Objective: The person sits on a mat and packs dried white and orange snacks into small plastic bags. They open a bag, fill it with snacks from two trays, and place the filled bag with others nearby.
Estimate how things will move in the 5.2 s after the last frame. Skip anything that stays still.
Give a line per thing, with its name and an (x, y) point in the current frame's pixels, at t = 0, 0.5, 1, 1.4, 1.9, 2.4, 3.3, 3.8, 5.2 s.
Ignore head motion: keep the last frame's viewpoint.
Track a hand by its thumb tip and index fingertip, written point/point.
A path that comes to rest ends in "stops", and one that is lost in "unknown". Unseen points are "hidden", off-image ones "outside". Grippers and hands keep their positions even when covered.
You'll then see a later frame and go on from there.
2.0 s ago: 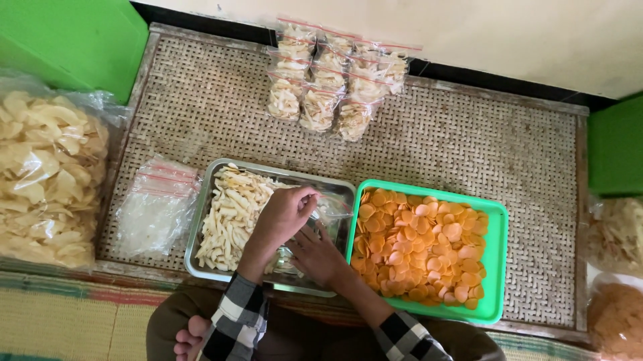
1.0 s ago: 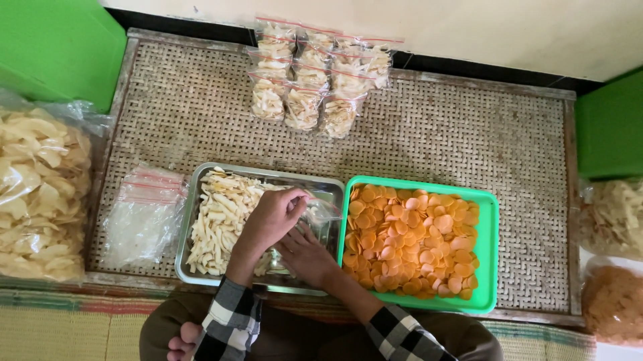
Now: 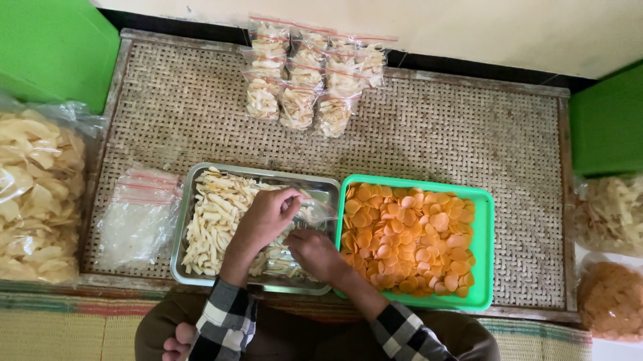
left hand: (302, 198)/(303, 206) (302, 203)/(303, 205) (307, 206)/(308, 209) (307, 209)/(309, 209) (308, 211)/(306, 205) (303, 206)/(305, 204) (304, 207)/(305, 203) (303, 207)/(304, 202) (306, 200)/(308, 200)
right hand: (289, 249)/(288, 247) (316, 248)/(308, 243) (321, 224)/(320, 219) (326, 221)/(327, 220) (335, 218)/(333, 223) (332, 228)/(333, 220) (307, 257)/(293, 250) (315, 256)/(306, 261) (304, 254)/(301, 241)

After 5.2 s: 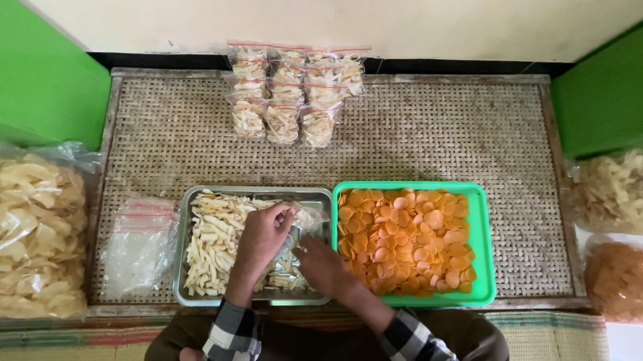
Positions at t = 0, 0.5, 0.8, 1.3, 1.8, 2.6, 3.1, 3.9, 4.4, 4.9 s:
right hand: (299, 268)/(295, 255) (292, 259)/(292, 257) (297, 264)/(299, 266) (306, 218)/(308, 216) (293, 268)/(286, 259) (293, 245)/(288, 243) (306, 233)/(300, 230) (310, 230)/(307, 223) (277, 279)/(261, 256) (271, 286)/(263, 264)

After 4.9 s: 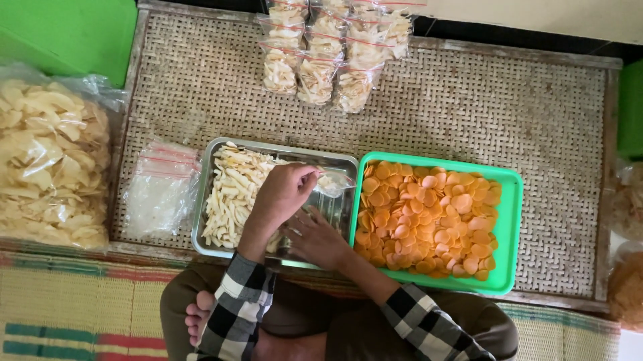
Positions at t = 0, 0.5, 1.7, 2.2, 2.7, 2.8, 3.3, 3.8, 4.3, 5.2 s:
small clear zip bag: (333, 183) (333, 183) (337, 182) (334, 184) (326, 185) (324, 183) (323, 194) (322, 193) stops
left hand: (317, 178)/(318, 180) (321, 176)/(320, 185) (324, 177)/(321, 186) (323, 180)/(320, 189) (312, 187)/(316, 184) (310, 183)/(312, 182) (316, 185)/(321, 188) (313, 186)/(318, 188) (308, 183)/(313, 182) (302, 184)/(306, 177)
right hand: (288, 252)/(283, 230) (283, 246)/(278, 228) (291, 243)/(286, 225) (294, 242)/(286, 232) (301, 232)/(301, 234) (302, 239)/(307, 242) (332, 195)/(327, 191) (333, 197)/(333, 191) (313, 234)/(309, 229) (307, 232)/(307, 225)

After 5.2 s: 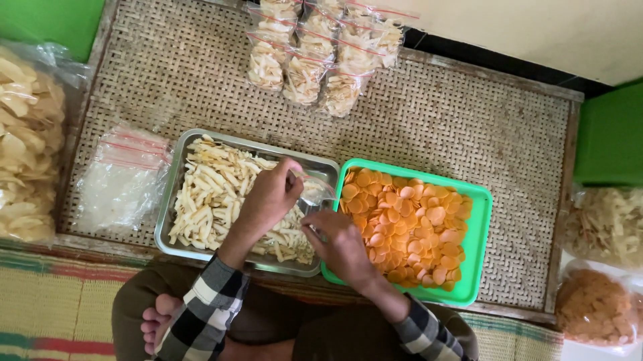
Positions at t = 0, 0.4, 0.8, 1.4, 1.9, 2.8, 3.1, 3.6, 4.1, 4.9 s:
right hand: (300, 230)/(300, 223) (325, 209)/(323, 197) (323, 200)/(321, 192) (334, 198)/(329, 196) (336, 193)/(335, 192) (292, 234)/(284, 232) (282, 234)/(285, 234) (327, 196)/(330, 191) (334, 207)/(334, 201) (294, 228)/(294, 225)

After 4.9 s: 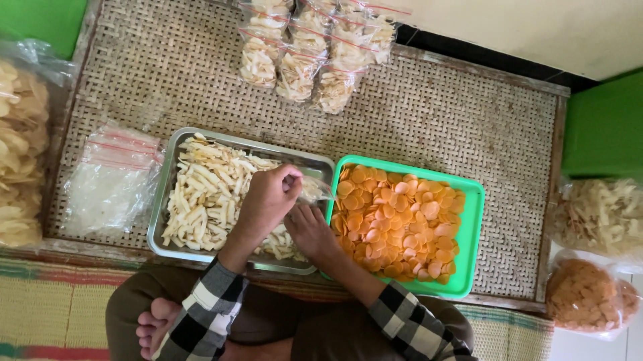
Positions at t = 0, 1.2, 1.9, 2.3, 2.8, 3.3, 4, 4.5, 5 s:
right hand: (289, 225)/(289, 222) (322, 197)/(319, 198) (327, 200)/(327, 203) (329, 195)/(329, 196) (302, 233)/(297, 231) (287, 239)/(287, 239) (283, 240)/(288, 237) (332, 204)/(333, 202) (318, 206)/(318, 192)

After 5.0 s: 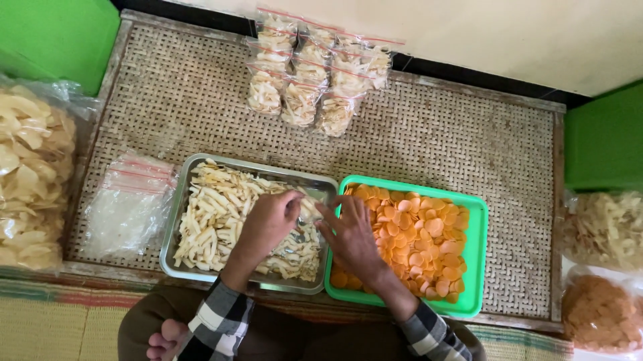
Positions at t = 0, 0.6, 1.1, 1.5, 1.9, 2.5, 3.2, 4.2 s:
right hand: (317, 221)/(317, 208) (299, 255)/(299, 249) (298, 244)/(298, 243) (313, 235)/(310, 226) (317, 217)/(316, 213) (314, 267)/(316, 256) (294, 255)/(290, 254) (317, 220)/(319, 218)

